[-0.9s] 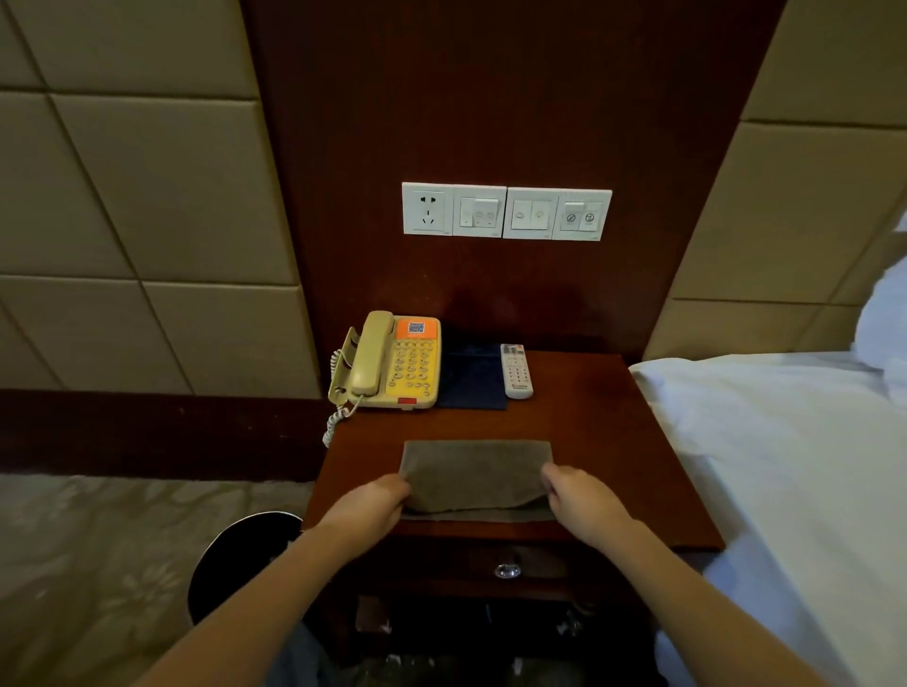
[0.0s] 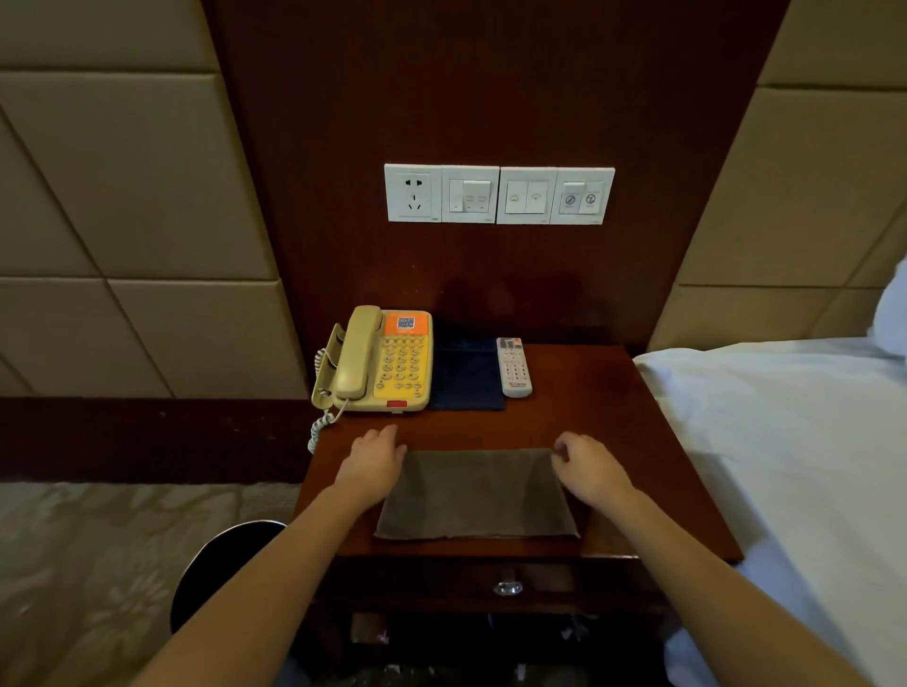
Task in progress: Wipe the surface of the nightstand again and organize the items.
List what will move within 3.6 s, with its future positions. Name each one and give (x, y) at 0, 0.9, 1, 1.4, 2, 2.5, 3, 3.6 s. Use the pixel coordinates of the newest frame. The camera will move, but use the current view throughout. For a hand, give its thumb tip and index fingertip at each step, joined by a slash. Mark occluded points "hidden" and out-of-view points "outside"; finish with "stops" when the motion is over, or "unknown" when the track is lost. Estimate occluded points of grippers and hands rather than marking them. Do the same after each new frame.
gray-brown cleaning cloth: (476, 493) (466, 445) (459, 445) (420, 464) (370, 474) (343, 442) (329, 410) (350, 514)
left hand: (402, 441)/(395, 420) (449, 371)/(443, 377) (442, 367)/(439, 372) (407, 373)/(421, 374) (384, 399)/(398, 386) (300, 388)/(323, 376) (269, 405)/(288, 392) (328, 483)/(331, 445)
right hand: (550, 451)/(550, 441) (460, 364)/(460, 372) (470, 362)/(452, 369) (425, 378)/(424, 377) (394, 416)/(396, 398) (395, 413)/(398, 418) (363, 400)/(358, 391) (362, 515)/(375, 468)

